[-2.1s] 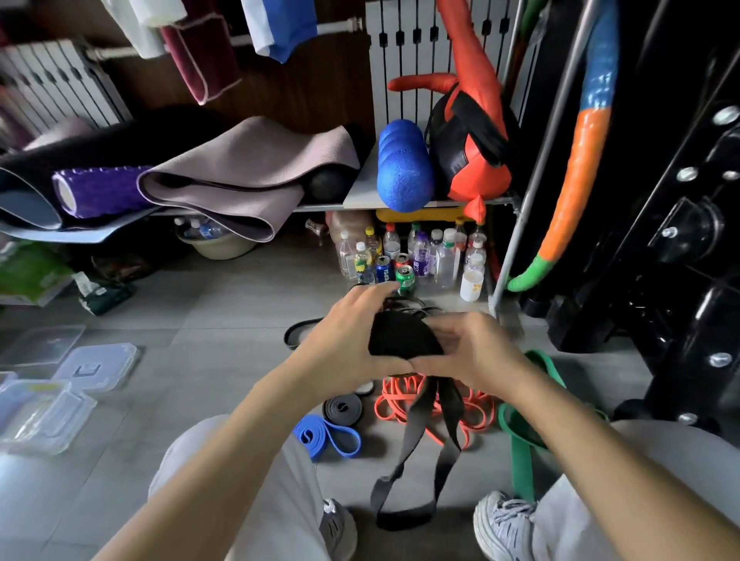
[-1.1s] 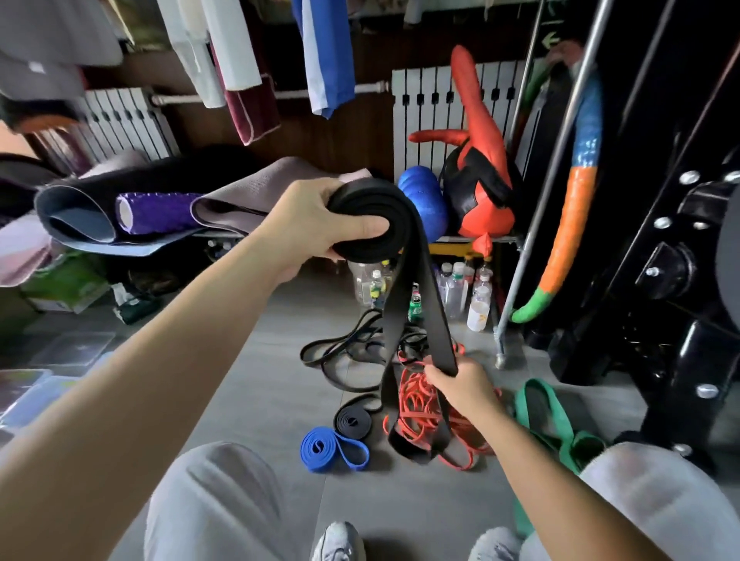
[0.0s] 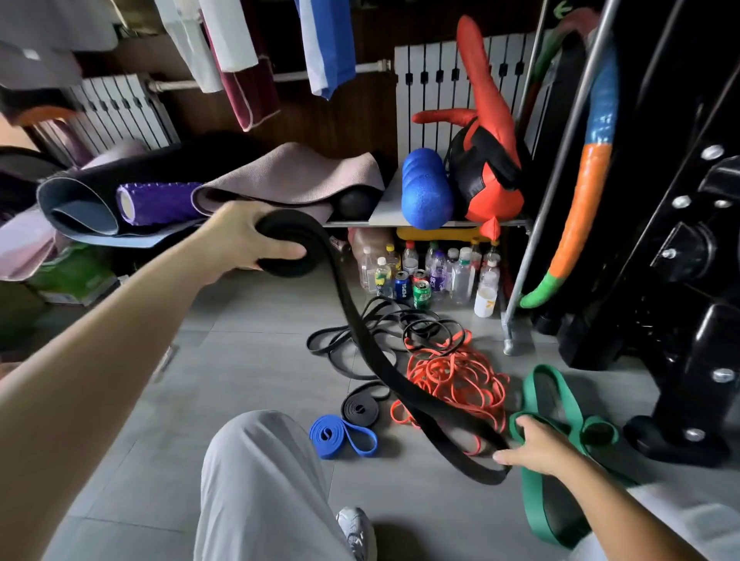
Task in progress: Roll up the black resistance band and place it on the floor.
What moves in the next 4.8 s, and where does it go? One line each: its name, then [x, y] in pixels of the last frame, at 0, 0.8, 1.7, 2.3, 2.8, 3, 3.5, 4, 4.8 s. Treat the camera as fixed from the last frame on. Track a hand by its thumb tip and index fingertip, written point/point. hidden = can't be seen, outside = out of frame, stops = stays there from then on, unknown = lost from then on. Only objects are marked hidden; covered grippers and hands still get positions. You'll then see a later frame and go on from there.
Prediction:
wide black resistance band: [291, 242] [409, 341] [414, 352] [427, 375] [420, 328] [404, 308] [429, 341] [440, 329] [444, 342]
left hand: [302, 252]/[298, 233] [416, 355]/[411, 327] [419, 370]/[418, 339] [419, 389]/[428, 334] [419, 347]/[411, 310] [402, 316]/[404, 297] [429, 354]/[435, 270] [420, 331]/[440, 274] [429, 339]/[465, 294]
right hand: [492, 456]/[509, 432] [425, 362]/[422, 330] [428, 379]/[428, 330] [434, 399]/[436, 365] [445, 364]/[439, 323] [434, 358]/[432, 321] [433, 370]/[438, 329] [473, 368]/[461, 327] [459, 351]/[451, 311]

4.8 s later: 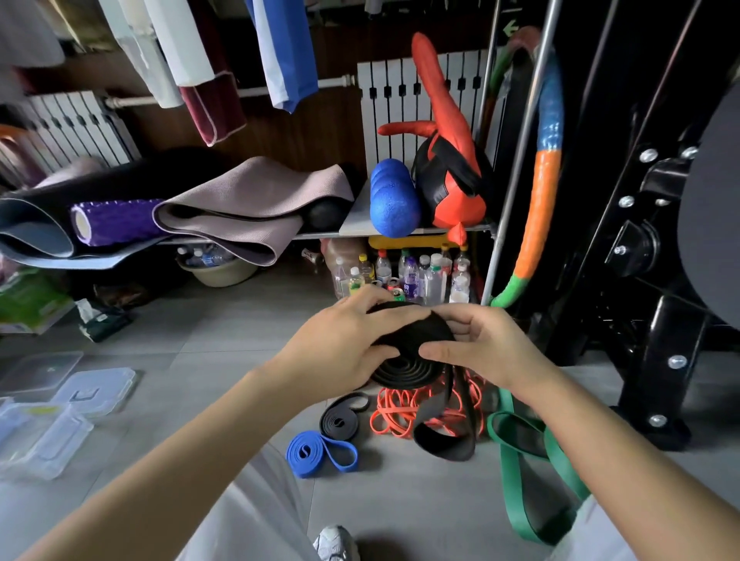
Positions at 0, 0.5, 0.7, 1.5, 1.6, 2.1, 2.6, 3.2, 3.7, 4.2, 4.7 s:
wide black resistance band: [407, 346] [392, 300] [396, 310] [384, 325] [375, 314] [361, 296] [340, 284] [356, 373] [324, 402] [345, 429] [349, 431]
left hand: [393, 345]/[425, 297] [375, 308]/[354, 264] [384, 316]/[355, 280] [381, 324]/[368, 265] [375, 314]/[355, 257] [356, 293]/[327, 254] [298, 268]/[314, 265] [319, 413]/[318, 424] [330, 436]/[319, 424] [314, 426]/[311, 428] [333, 423]/[322, 403]
right hand: [422, 354]/[413, 314] [433, 318]/[425, 279] [434, 316]/[426, 273] [422, 300]/[411, 270] [432, 298]/[418, 268] [402, 311]/[404, 270] [345, 288]/[368, 264] [354, 368]/[363, 353] [322, 395]/[330, 378] [339, 413]/[342, 398] [348, 413]/[352, 401]

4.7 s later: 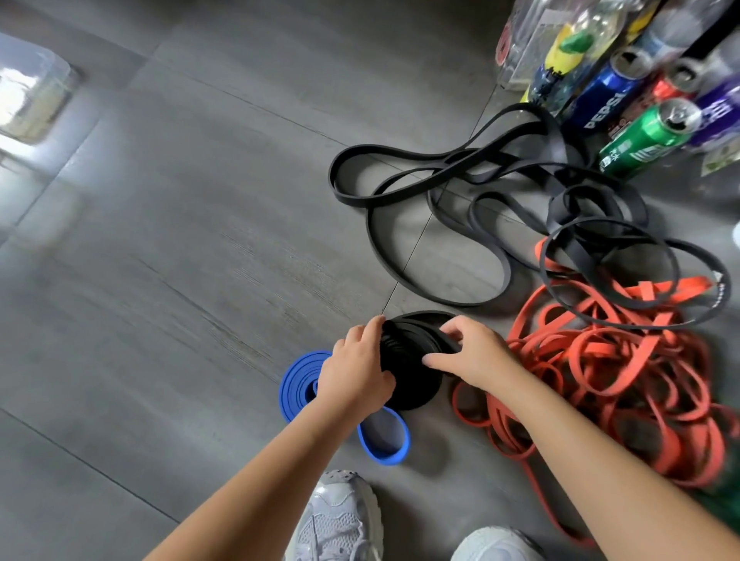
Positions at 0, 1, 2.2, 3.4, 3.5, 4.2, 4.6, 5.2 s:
left hand: [387, 366]/[380, 309] [405, 334]/[376, 301] unknown
right hand: [423, 358]/[438, 328] [484, 318]/[469, 299] unknown

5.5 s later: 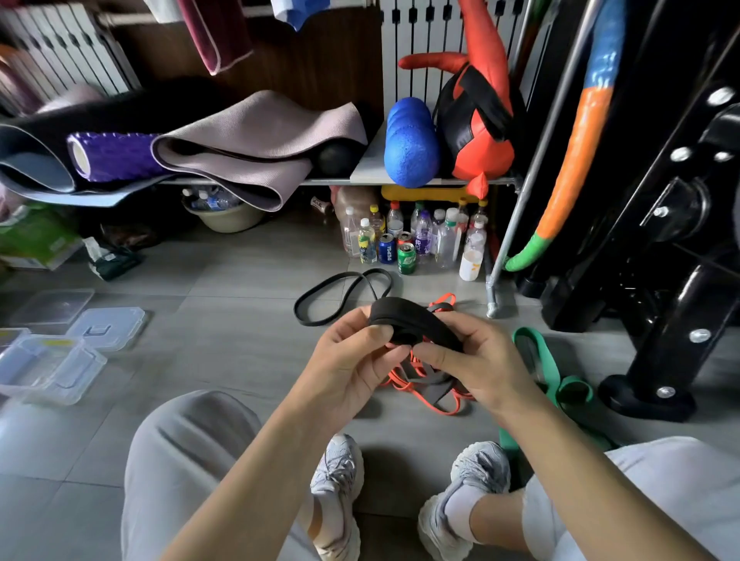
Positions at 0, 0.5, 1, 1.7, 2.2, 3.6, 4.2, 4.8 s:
black resistance band: [405, 320] [419, 349] [414, 312] [406, 310] [350, 218] [402, 318] [404, 297] [413, 338]
left hand: [393, 331]/[401, 314] [414, 360]/[406, 337] [416, 321]/[418, 294] [404, 317]/[405, 295] [344, 225]/[345, 209] [404, 322]/[404, 300] [407, 301]/[404, 279] [416, 353]/[417, 337]
right hand: [412, 354]/[407, 325] [420, 368]/[409, 356] [433, 336]/[424, 300] [407, 337]/[408, 308] [455, 235]/[462, 252] [412, 348]/[411, 319] [421, 322]/[415, 301] [412, 350]/[411, 316]

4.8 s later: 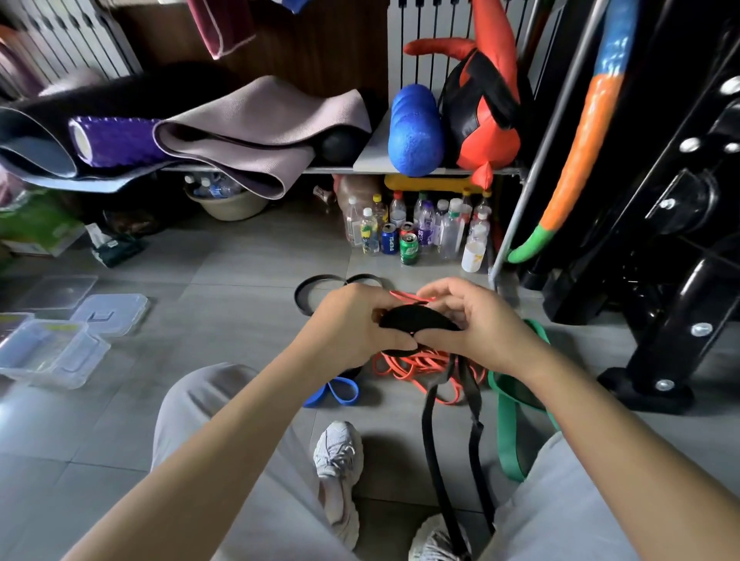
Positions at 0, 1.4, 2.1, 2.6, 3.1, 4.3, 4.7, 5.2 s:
black resistance band: [414, 325] [418, 307] [399, 324] [410, 327] [412, 321] [416, 298] [412, 311] [388, 298]
left hand: [417, 340]/[419, 324] [413, 312]/[415, 285] [398, 326]/[404, 307] [398, 335]/[405, 317] [408, 325]/[414, 302] [412, 307]/[416, 272] [405, 318]/[411, 294] [370, 302]/[379, 291]
right hand: [413, 337]/[413, 304] [435, 347]/[426, 314] [419, 350]/[408, 316] [430, 347]/[425, 316] [413, 340]/[413, 311] [421, 309]/[413, 284] [434, 337]/[421, 302] [408, 330]/[404, 305]

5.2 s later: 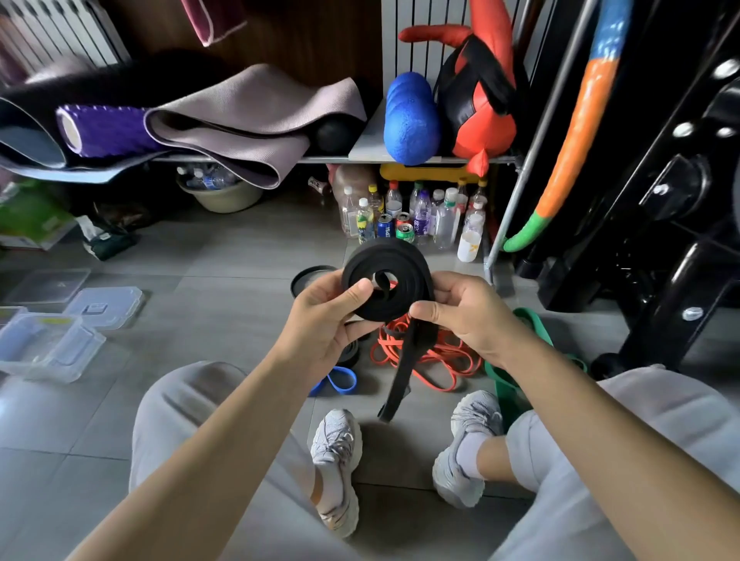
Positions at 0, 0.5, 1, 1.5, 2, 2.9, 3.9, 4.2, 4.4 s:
black resistance band: [387, 280] [392, 301] [402, 294] [379, 295] [385, 297] [409, 322] [395, 305] [360, 240] [326, 236]
left hand: [370, 284]/[378, 273] [379, 299]/[373, 257] [397, 296]/[397, 274] [374, 298]/[378, 275] [382, 302]/[381, 281] [396, 320]/[398, 297] [385, 293]/[411, 253] [350, 236]/[362, 184] [316, 231]/[329, 184]
right hand: [408, 312]/[403, 286] [408, 317]/[405, 295] [413, 317]/[406, 287] [405, 317]/[399, 292] [406, 327]/[401, 306] [403, 332]/[399, 312] [409, 325]/[413, 296] [411, 390]/[414, 376] [420, 386]/[421, 376]

